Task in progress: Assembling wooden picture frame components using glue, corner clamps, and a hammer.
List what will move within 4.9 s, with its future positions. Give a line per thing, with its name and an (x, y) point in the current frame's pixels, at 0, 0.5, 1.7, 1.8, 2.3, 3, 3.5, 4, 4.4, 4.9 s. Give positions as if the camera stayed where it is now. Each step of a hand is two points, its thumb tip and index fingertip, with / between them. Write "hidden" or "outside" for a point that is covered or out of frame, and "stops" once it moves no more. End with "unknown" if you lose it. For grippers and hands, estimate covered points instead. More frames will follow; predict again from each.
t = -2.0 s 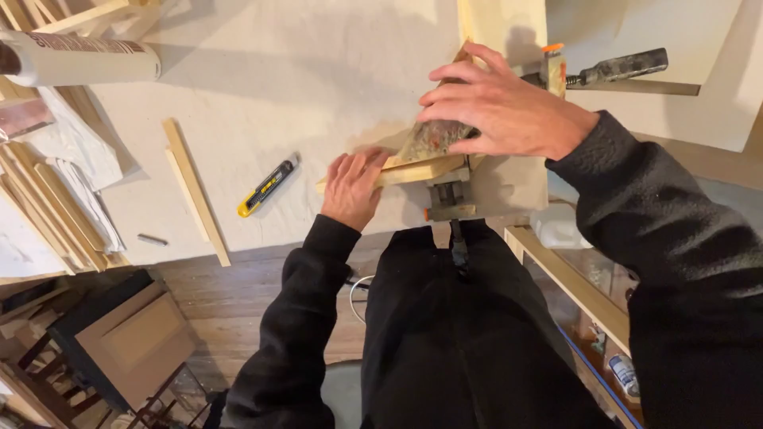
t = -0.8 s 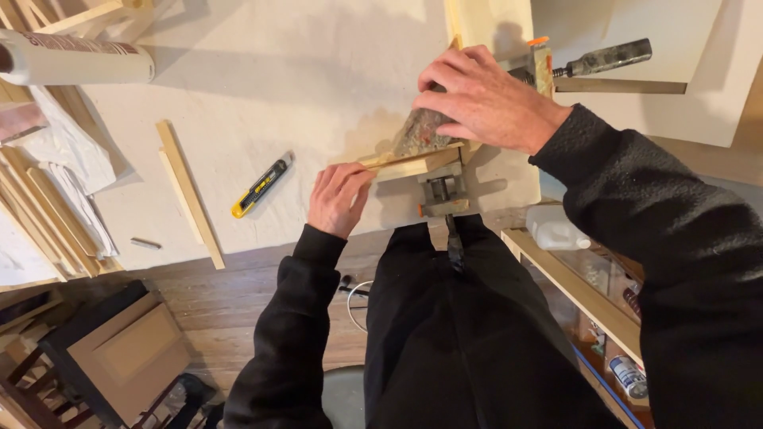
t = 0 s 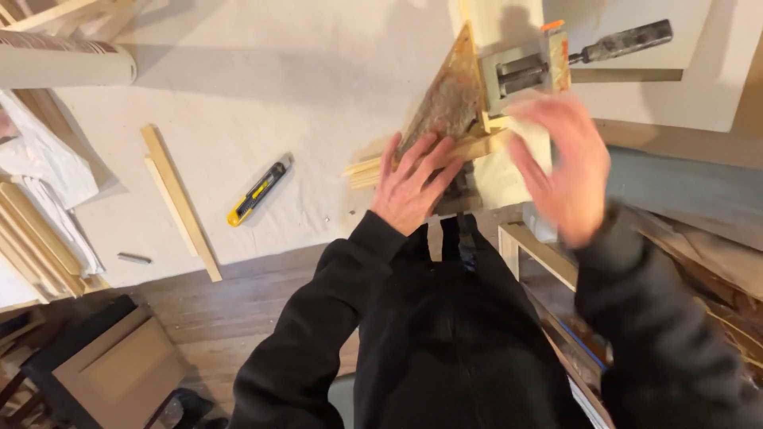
long thin wooden frame strip: (465, 14) (465, 14) (465, 14) (465, 14) (465, 14) outside outside stops
thick mitered wooden molding piece: (427, 161) (409, 146) stops
black clamp screw handle: (467, 245) (469, 252) (472, 239) (472, 242) (448, 243) stops
black clamp screw handle: (632, 40) (632, 40) (632, 40) (632, 40) (632, 40) hidden hidden (601, 60) (596, 62) (595, 59)
left hand: (438, 179)/(458, 157) (438, 164)/(449, 148) (442, 157)/(449, 142) (443, 157)/(448, 142) (438, 165)/(439, 154) (459, 171)/(466, 128) (451, 168)/(463, 130) (449, 166)/(459, 125) stops
right hand: (504, 137)/(510, 121) (477, 253)/(465, 252) (481, 245)/(480, 233) (485, 234)/(468, 235) (475, 242)/(464, 248) outside (469, 20)/outside (595, 55)/(584, 28) (604, 83)/(594, 49) (603, 63)/(595, 53)

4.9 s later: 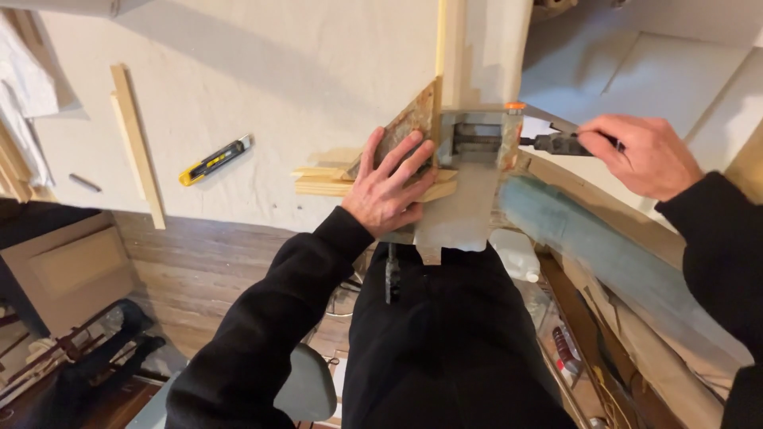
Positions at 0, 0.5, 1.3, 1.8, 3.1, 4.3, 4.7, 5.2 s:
short thin wooden frame strip: (334, 174) (334, 174) hidden hidden (373, 149) (378, 152) (382, 151) (389, 188)
thick mitered wooden molding piece: (360, 187) (360, 187) hidden hidden (360, 159) (354, 157) (361, 151) (361, 151)
black clamp screw handle: (392, 278) (392, 278) (392, 278) (407, 255) (421, 259) stops
black clamp screw handle: (572, 144) (565, 146) (536, 116) (590, 87) hidden hidden hidden hidden
left hand: (415, 206)/(431, 172) (412, 207)/(429, 172) (414, 196)/(425, 159) (421, 161)/(439, 130) (309, 153)/(324, 140) (315, 149)/(330, 133) (315, 147)/(330, 131) (326, 138)/(339, 114)
right hand: (577, 151)/(575, 137) (570, 163)/(569, 141) (542, 117)/(559, 123) (417, 249)/(391, 255) (374, 186)/(416, 158) (374, 189)/(412, 161) (424, 139)/(441, 142) (430, 140)/(442, 143)

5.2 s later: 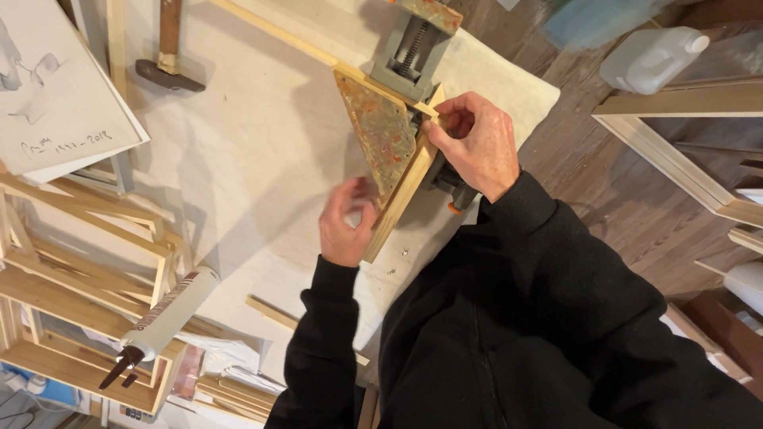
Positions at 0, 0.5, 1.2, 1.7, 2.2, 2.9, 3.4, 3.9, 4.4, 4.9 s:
black clamp screw handle: (523, 218) (523, 218) (523, 218) (529, 216) (529, 218) (529, 213) (514, 214) (503, 212) (513, 219) (497, 238)
left hand: (369, 202)/(361, 177) (413, 186)/(421, 128) (413, 187)/(422, 132) (417, 188)/(426, 132) (419, 190)/(428, 137) (420, 190)/(428, 137) (419, 186)/(426, 138) (423, 186)/(428, 135) (429, 118)/(435, 79) (662, 196)/(610, 140)
right hand: (429, 124)/(444, 114) (433, 114)/(441, 113) (488, 152)/(495, 135) (522, 227)/(532, 193) (522, 232)/(530, 207) (517, 223)/(524, 203) (502, 222)/(517, 217) (490, 221)/(505, 223) (525, 231)/(532, 199) outside/(622, 173)

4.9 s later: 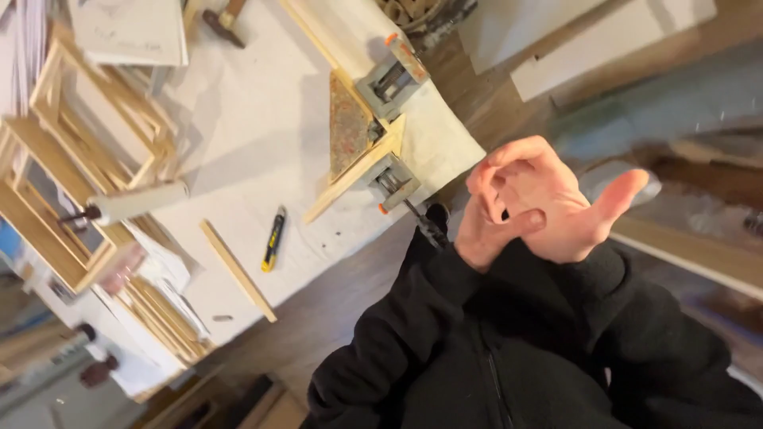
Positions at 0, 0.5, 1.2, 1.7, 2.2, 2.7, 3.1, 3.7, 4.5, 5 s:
wooden-handled hammer: (229, 17) hidden hidden hidden hidden hidden hidden hidden (464, 131) (454, 144)
small nail: (336, 231) (336, 231) (357, 203) (358, 215) (361, 238) (456, 170) hidden hidden (445, 122) (444, 124)
left hand: (540, 221)/(523, 166) (402, 176)/(411, 135) (344, 220)/(339, 210) (336, 228)/(335, 223) (333, 255)/(342, 248) (418, 182)/(407, 175) (426, 147)/(413, 143) (430, 139)/(421, 137) stops
right hand: (645, 177)/(491, 166) (418, 217)/(404, 146) (469, 200)/(472, 214) (398, 264)/(412, 269) (334, 258)/(307, 254) (454, 167)/(442, 158) outside unknown

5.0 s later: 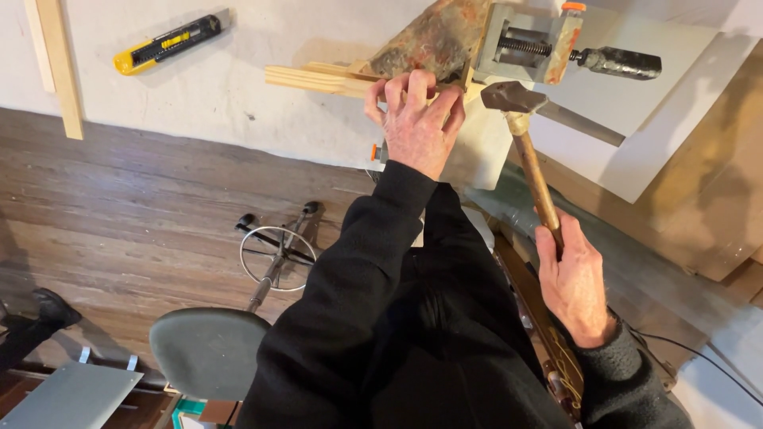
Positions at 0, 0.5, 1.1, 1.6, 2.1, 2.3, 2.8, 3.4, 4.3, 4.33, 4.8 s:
wooden-handled hammer: (525, 145) (504, 135) (521, 136) (527, 106) (473, 100) (483, 88) (469, 102) (514, 86) (491, 89) (504, 82) outside
left hand: (459, 101)/(456, 98) (460, 101)/(455, 96) (445, 94)/(441, 92) (417, 53)/outside (419, 67)/outside (416, 68)/outside (416, 71)/outside (413, 67)/outside (418, 75)/outside (418, 76)/outside (389, 144)/(345, 91)
right hand: (542, 228)/(548, 207) (534, 222)/(548, 197) (539, 229)/(549, 204) (516, 205)/(523, 186) (486, 187)/(499, 186) (483, 184)/(496, 188) (485, 183)/(495, 188) (493, 175)/(502, 176) (499, 170)/(512, 172) (506, 171)/(517, 173) outside

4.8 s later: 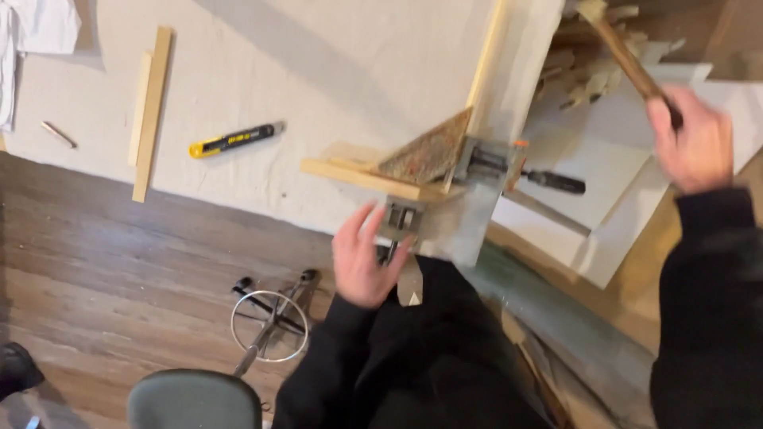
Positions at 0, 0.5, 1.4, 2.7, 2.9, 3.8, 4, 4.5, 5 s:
long thin wooden frame strip: (479, 83) (479, 83) (479, 83) (479, 83) (479, 83) (477, 101) (487, 114) (486, 142) (420, 95)
short thin wooden frame strip: (384, 174) (384, 174) (384, 174) (384, 174) (373, 154) (471, 149) (483, 128) (303, 287) (227, 285)
black clamp screw handle: (387, 254) (397, 282) (401, 273) hidden hidden (568, 270) (568, 270) (568, 270) hidden
black clamp screw handle: (558, 182) (558, 182) (569, 164) (584, 164) (584, 164) (584, 164) (584, 164) (584, 164) hidden
wooden-handled hammer: (620, 50) hidden hidden hidden hidden hidden hidden hidden (462, 48)
left hand: (410, 241)/(379, 201) (411, 275)/(391, 273) (417, 273)/(405, 283) (471, 179)/(440, 122) (461, 166)/(450, 104) (463, 149)/(479, 123) (485, 147)/(490, 105) (370, 282)/(344, 237) (257, 270)/(218, 251)

